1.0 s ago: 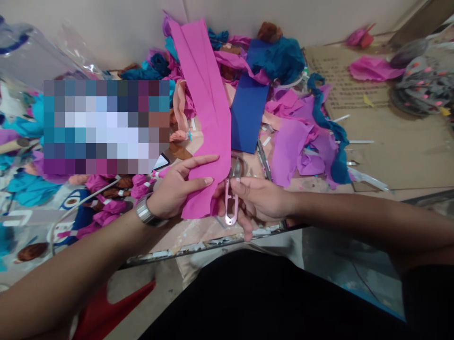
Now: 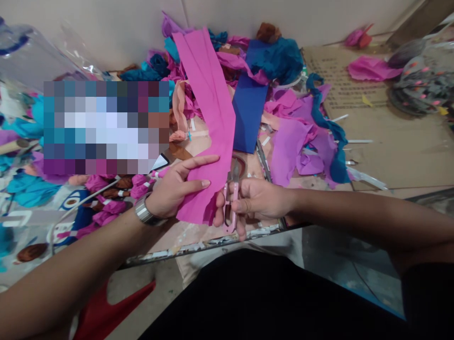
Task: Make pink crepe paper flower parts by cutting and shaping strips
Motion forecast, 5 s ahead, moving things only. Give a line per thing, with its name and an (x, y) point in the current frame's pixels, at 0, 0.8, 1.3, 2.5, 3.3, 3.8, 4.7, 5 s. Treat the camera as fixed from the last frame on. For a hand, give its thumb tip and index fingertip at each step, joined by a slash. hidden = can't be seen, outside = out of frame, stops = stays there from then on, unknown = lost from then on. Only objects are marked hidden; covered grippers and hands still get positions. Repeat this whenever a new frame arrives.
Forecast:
right hand: (233, 207)/(218, 208) (233, 203)/(224, 206) (231, 202)/(224, 206) (232, 204)/(229, 209) (232, 197)/(223, 202) stops

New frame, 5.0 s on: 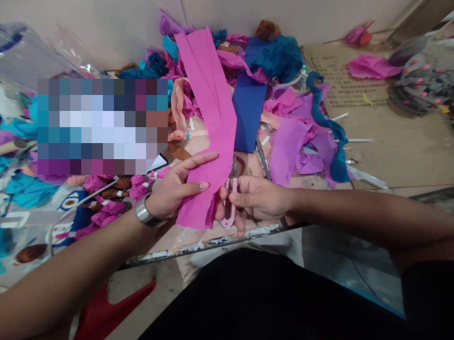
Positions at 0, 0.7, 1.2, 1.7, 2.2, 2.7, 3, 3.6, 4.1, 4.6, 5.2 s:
long pink crepe paper strip: (221, 127) (221, 130) (222, 130) (222, 131) (222, 131) (223, 132) (223, 132) (223, 133) (224, 135) (225, 136) (218, 136)
pink-handled thread snips: (231, 196) (232, 196) (233, 194) (232, 194) (233, 194) (234, 190) (234, 189) (235, 190) (237, 185) (237, 188) (255, 213)
left hand: (214, 185)/(215, 155) (214, 186)/(217, 156) (212, 185)/(215, 156) (211, 187)/(215, 156) (212, 186)/(215, 156) (212, 187)/(216, 157) (212, 187)/(217, 157) (212, 188)/(216, 155) (212, 190)/(217, 157) (208, 180)/(213, 153) (205, 169)/(202, 145)
right hand: (232, 196)/(225, 202) (233, 195)/(223, 200) (232, 196)/(223, 199) (233, 194)/(226, 199) (233, 194)/(226, 199) (234, 188)/(224, 194) (234, 188)/(225, 195) (235, 188)/(225, 193) (238, 184)/(226, 188) (237, 188)/(227, 192) (277, 243)/(262, 233)

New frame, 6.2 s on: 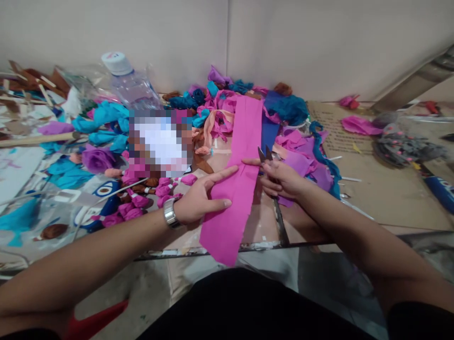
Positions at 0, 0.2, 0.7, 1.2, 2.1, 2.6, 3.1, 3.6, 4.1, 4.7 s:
long pink crepe paper strip: (243, 175) (247, 181) (248, 188) (236, 129) (229, 149) (230, 151) stops
pink-handled thread snips: (267, 163) (278, 155) (313, 132) (296, 141) (280, 149) stops
orange utility knife: hidden hidden hidden hidden hidden hidden (317, 160) (317, 160) (317, 160) (307, 146)
bunch of purple, pink and teal crepe scraps: (304, 159) (304, 159) (304, 159) (304, 159) (304, 159) (317, 173) (317, 156) (317, 134) (345, 127) (331, 146)
left hand: (235, 204)/(238, 167) (234, 213)/(244, 174) (234, 226)/(251, 185) (228, 186)/(227, 158) (224, 185)/(223, 157) (226, 186)/(224, 158) stops
right hand: (262, 166)/(245, 166) (266, 158)/(252, 154) (293, 133)/(284, 125) unknown

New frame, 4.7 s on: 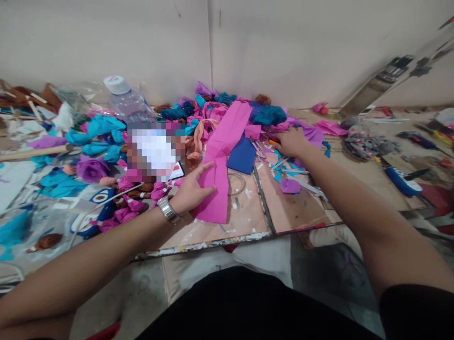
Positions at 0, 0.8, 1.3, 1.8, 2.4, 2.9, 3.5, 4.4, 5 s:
orange utility knife: (277, 144) (287, 120) (266, 144) (260, 166) (262, 162) (252, 174) (252, 163) (248, 170) (252, 168)
left hand: (215, 187)/(215, 163) (216, 185)/(214, 162) (216, 184)/(214, 164) (214, 186)/(214, 164) (210, 183)/(216, 163) (207, 185)/(215, 168) (207, 177)/(206, 163) (205, 176)/(207, 158) (210, 178)/(218, 169)
right hand: (272, 144)/(276, 136) (293, 108)/(306, 80) (267, 143)/(281, 144) (255, 172)/(258, 165) (252, 174)/(251, 173) (251, 183)/(251, 178) (244, 176)/(248, 171) (245, 176)/(236, 165) (251, 173)/(241, 164)

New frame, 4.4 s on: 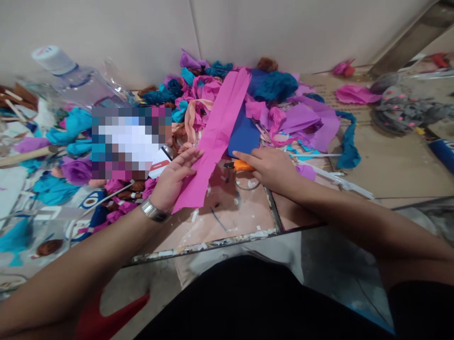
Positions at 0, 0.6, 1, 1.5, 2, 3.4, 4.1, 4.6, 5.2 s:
long pink crepe paper strip: (216, 138) (215, 141) (215, 142) (216, 162) (224, 184) (216, 159) (211, 163) (211, 166) (203, 156)
orange utility knife: (244, 165) (248, 162) (247, 171) (256, 172) (252, 148) (214, 75) (202, 82) (200, 93) (244, 149)
left hand: (199, 170)/(199, 149) (204, 174)/(213, 162) (209, 174)/(209, 156) (222, 201)/(230, 192) (213, 231)/(227, 237) (209, 208)/(229, 203) (208, 219)/(231, 215) (202, 209)/(228, 204) (213, 187)/(215, 174)
right hand: (246, 166)/(236, 154) (254, 162)/(242, 152) (253, 170)/(241, 164) (259, 170)/(244, 164) (242, 158)/(231, 148) (212, 96)/(206, 84) (197, 97)/(196, 87) (196, 107)/(189, 84) (241, 160)/(244, 155)

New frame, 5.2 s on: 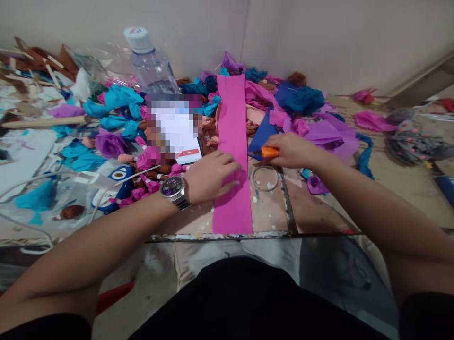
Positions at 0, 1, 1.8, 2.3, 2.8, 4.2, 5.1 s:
long pink crepe paper strip: (233, 151) (234, 151) (243, 148) (242, 147) (242, 147) (245, 148) (247, 148)
orange utility knife: (269, 152) (300, 141) (282, 186) (284, 187) (284, 190) (279, 183) (276, 187)
coiled wire ring: (265, 178) (284, 154) stops
left hand: (238, 181)/(240, 170) (246, 208)/(254, 207) (245, 199)/(247, 202) (244, 200)/(247, 203) (244, 201)/(250, 203) (246, 202)/(252, 201) (244, 196)/(250, 196)
right hand: (264, 161)/(267, 157) (289, 147)/(290, 144) (285, 197)/(276, 187) (286, 201)/(275, 188) (288, 204)/(275, 191) (281, 195)/(274, 183) (278, 198)/(271, 187)

